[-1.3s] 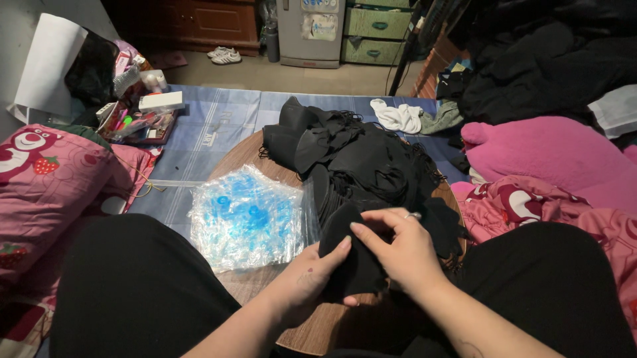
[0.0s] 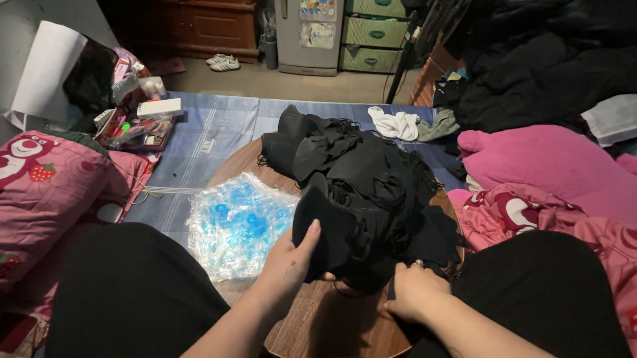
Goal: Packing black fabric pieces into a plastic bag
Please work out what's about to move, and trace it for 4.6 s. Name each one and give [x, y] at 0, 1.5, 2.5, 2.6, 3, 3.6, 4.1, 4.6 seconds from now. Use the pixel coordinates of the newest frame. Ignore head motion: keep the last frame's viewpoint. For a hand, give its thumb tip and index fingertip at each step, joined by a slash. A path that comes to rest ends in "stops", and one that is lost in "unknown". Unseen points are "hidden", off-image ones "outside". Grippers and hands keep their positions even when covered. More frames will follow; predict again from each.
stack of black fabric pieces: [328, 234] [329, 236] [328, 239] [329, 240] [321, 249] [343, 268] [343, 260] [343, 267]
black fabric piece: [406, 293] [405, 292] [381, 239] [380, 239] [354, 259] [355, 256] hidden hidden
left hand: [316, 223]/[330, 234] [319, 224]/[330, 239] [327, 231]/[337, 245] [331, 236]/[340, 249] [335, 238]/[349, 256] [323, 223]/[366, 256] [341, 240]/[355, 267] [354, 257]/[353, 283]
right hand: [389, 308]/[407, 281] [407, 284]/[408, 272] [398, 202]/[375, 205] [395, 198]/[368, 198] [367, 221]/[356, 205] [361, 232]/[364, 225] [358, 238]/[357, 219] [342, 245]/[338, 230]

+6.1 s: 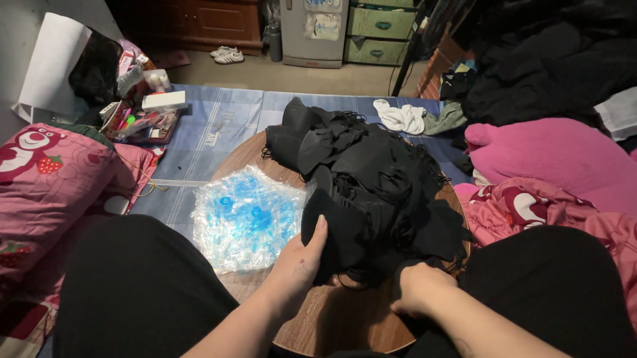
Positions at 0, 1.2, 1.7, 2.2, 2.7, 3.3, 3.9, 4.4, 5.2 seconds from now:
stack of black fabric pieces: [333, 235] [333, 232] [323, 224] [340, 249] [351, 247] [356, 256] [353, 242] [331, 228] [335, 229]
black fabric piece: [410, 288] [404, 288] [346, 254] [355, 242] hidden hidden hidden hidden hidden
black fabric piece: hidden hidden hidden hidden hidden hidden hidden [409, 297] [418, 281]
left hand: [322, 219]/[338, 247] [320, 217]/[338, 245] [322, 221]/[336, 241] [311, 210]/[362, 230] [347, 229]/[367, 251] [361, 257]/[361, 270] [343, 229]/[349, 257] [313, 214]/[327, 226] [322, 221]/[333, 241]
right hand: [399, 311]/[415, 304] [410, 292]/[413, 290] [369, 252]/[353, 234] [362, 230]/[362, 211] [363, 229]/[365, 210] [356, 224]/[358, 205] [362, 241]/[366, 229] [382, 267]/[392, 247] [400, 302]/[400, 297]

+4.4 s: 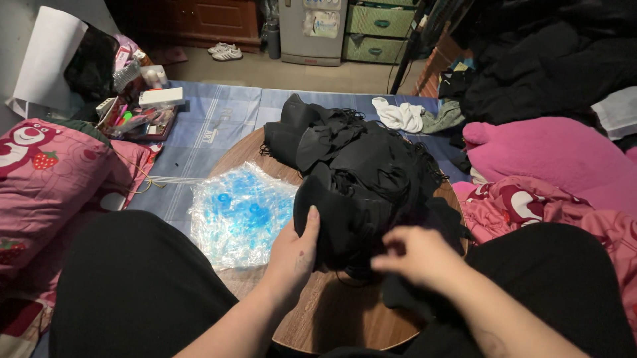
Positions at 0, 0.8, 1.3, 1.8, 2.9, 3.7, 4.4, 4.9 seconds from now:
stack of black fabric pieces: [330, 225] [334, 226] [337, 228] [334, 227] [338, 246] [354, 245] [354, 249] [331, 224]
black fabric piece: [408, 293] [417, 278] [409, 272] [404, 271] [356, 244] [356, 243] hidden hidden
left hand: [313, 210]/[327, 223] [322, 218]/[332, 238] [323, 219]/[333, 238] [320, 217]/[331, 238] [309, 206]/[355, 230] [349, 228]/[361, 258] [350, 234]/[354, 259] [314, 208]/[332, 229]
right hand: [381, 264]/[391, 245] [399, 299]/[399, 294] [394, 280]/[386, 270] [402, 257]/[400, 236] [367, 221]/[367, 204] [367, 222]/[369, 211] [365, 232]/[363, 216] [377, 244]/[379, 243]

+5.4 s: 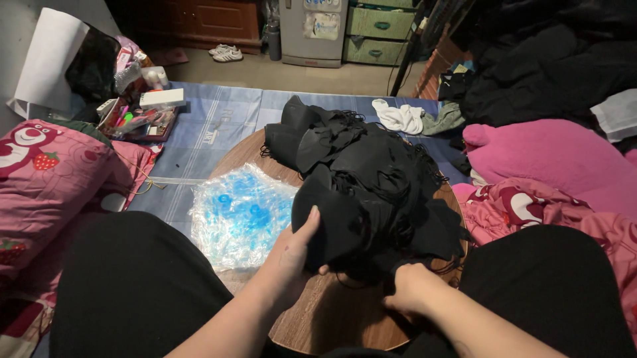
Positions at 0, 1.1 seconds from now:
right hand: [392, 303]/[408, 304] [398, 301]/[390, 277]

